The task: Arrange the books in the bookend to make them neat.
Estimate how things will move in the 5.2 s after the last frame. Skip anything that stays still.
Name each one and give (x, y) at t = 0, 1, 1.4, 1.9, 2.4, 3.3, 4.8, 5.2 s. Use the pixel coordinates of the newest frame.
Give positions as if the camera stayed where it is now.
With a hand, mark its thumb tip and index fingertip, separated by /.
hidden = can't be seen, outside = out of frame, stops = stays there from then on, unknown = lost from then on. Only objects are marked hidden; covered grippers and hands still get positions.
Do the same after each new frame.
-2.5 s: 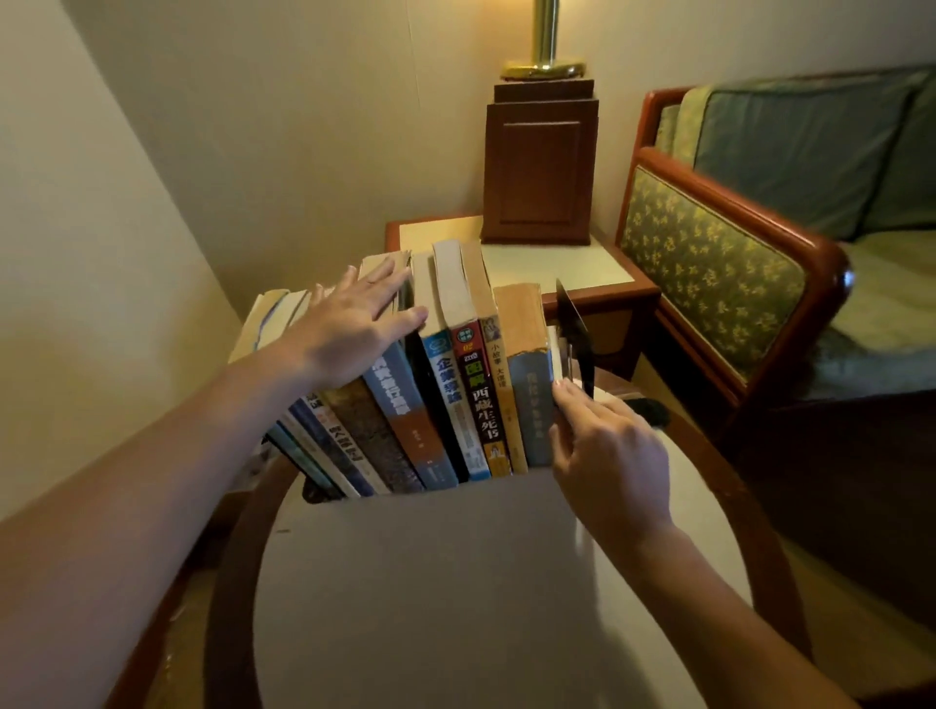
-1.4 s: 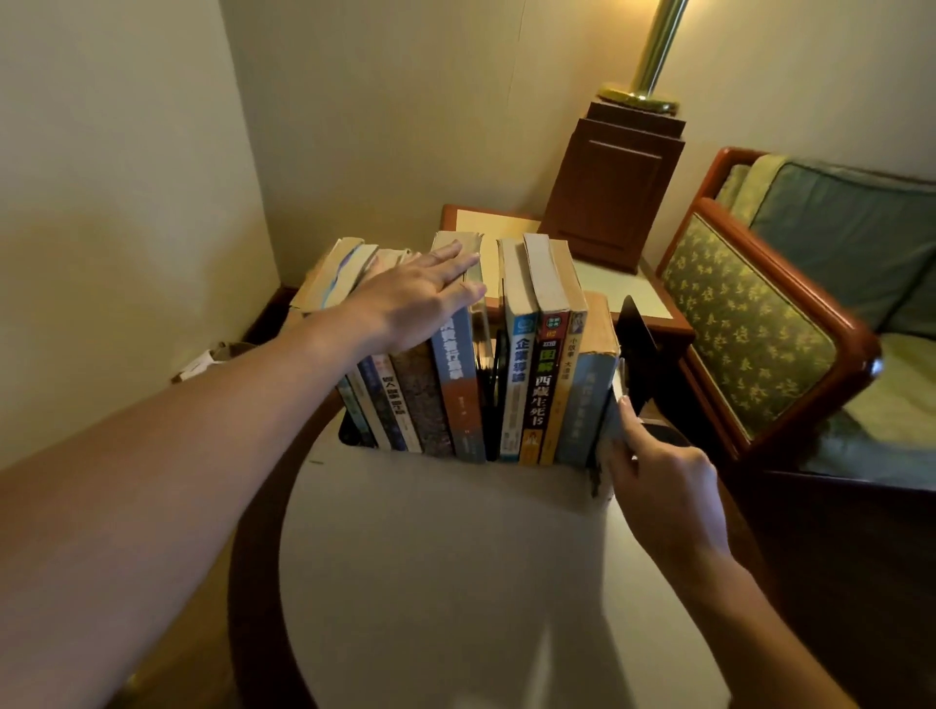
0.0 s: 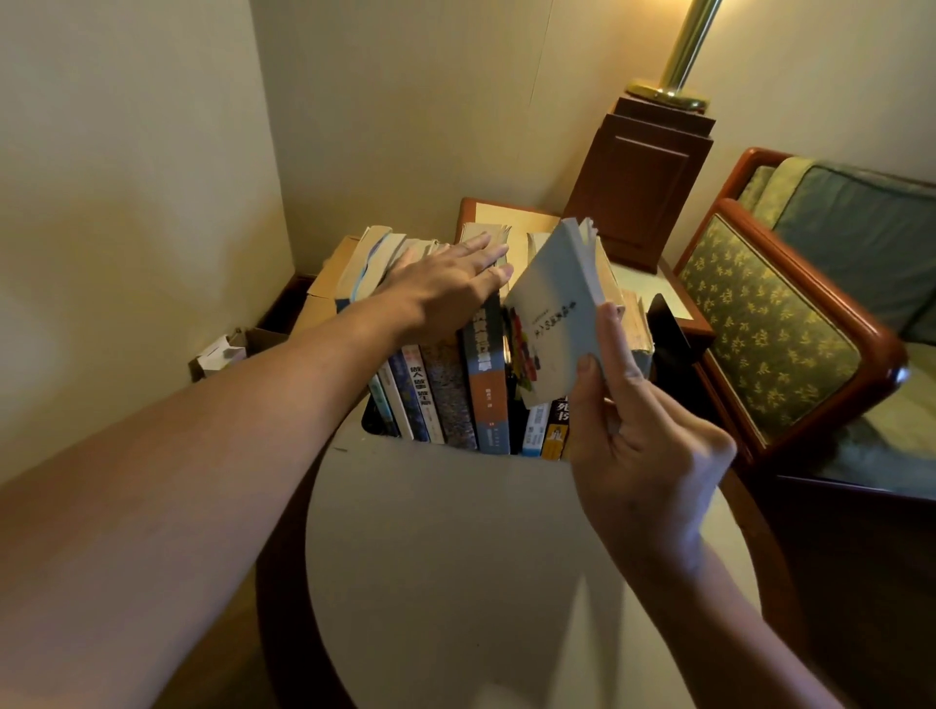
thin pale book with colorful cover picture: (556, 311) (509, 354) (514, 349) (516, 396) stops
small dark green book: (640, 410) (640, 410) (640, 410) (640, 410) (642, 404) (576, 450) (519, 389) (520, 401)
left hand: (506, 264)/(505, 241) (502, 258)/(506, 240) (519, 261)/(522, 241) (514, 260)/(518, 239) (514, 263)/(517, 242) (509, 262)/(511, 242) (515, 261)/(515, 240) (532, 266)/(532, 244)
right hand: (593, 368)/(620, 316) (505, 427)/(514, 364) (498, 403)/(518, 352) (591, 441)/(602, 414) (632, 415)/(645, 391) (611, 474)/(611, 416) (528, 414)/(526, 340) (529, 434)/(533, 356)

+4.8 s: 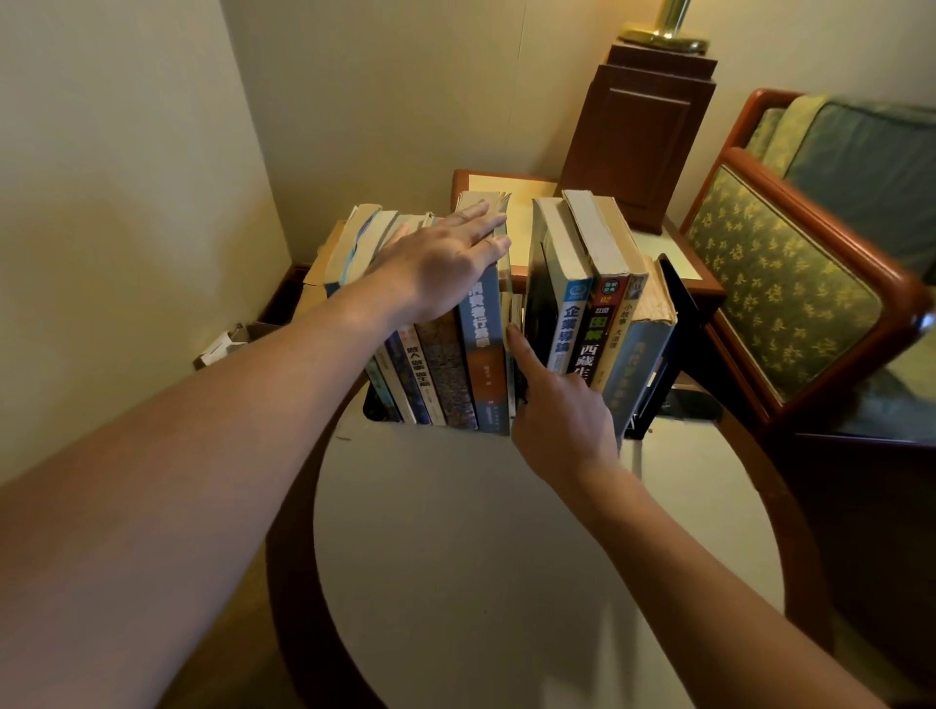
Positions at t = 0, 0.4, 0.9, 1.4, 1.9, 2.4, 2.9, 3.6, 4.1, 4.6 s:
small dark green book: (519, 365) (522, 378) (527, 384) stops
left hand: (504, 230)/(505, 208) (522, 234)/(523, 211) (536, 235)/(540, 210) (531, 237)/(538, 214) (513, 319)/(501, 263) (429, 313)/(332, 299) (461, 293)/(356, 309) (463, 298)/(364, 319) (453, 301)/(367, 318) (453, 310)/(361, 311)
right hand: (530, 390)/(523, 313) (532, 410)/(531, 330) (535, 428)/(533, 356) (537, 432)/(537, 357) (561, 368)/(576, 287) (390, 251)/(385, 189) (359, 242)/(369, 198) (402, 233)/(409, 204) (403, 236)/(416, 211) (426, 238)/(436, 245)

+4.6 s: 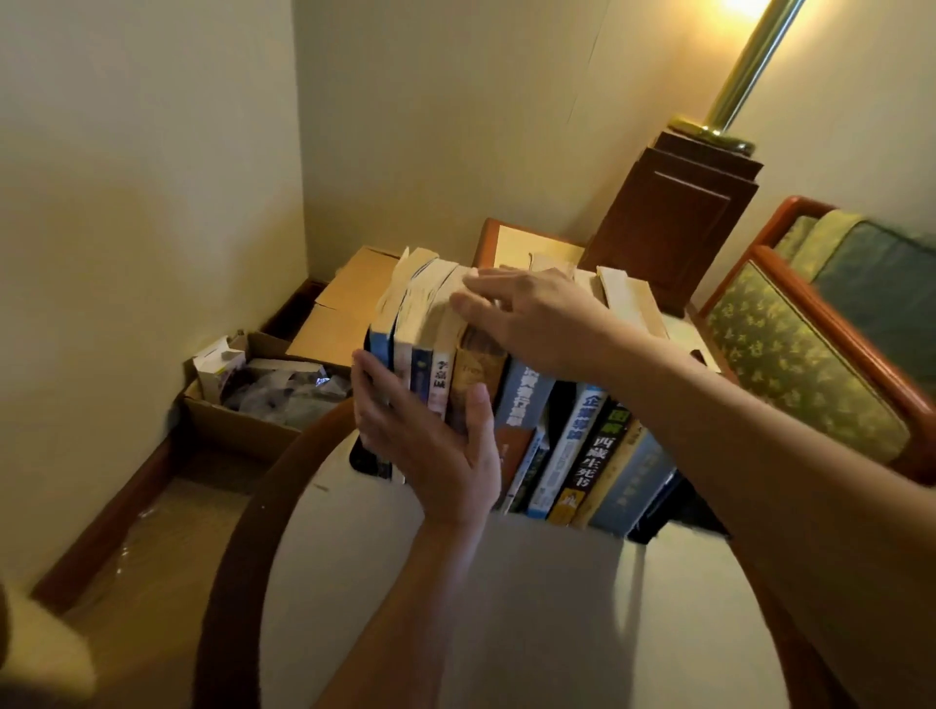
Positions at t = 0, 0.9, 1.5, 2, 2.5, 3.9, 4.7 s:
left hand: (471, 377)/(369, 354) (652, 304)/(654, 274) (650, 313)/(662, 295) (649, 314)/(659, 295) (648, 313)/(659, 294) (690, 326)/(680, 297) (674, 294)/(653, 269)
right hand: (457, 293)/(465, 298) (608, 467)/(691, 478) unknown

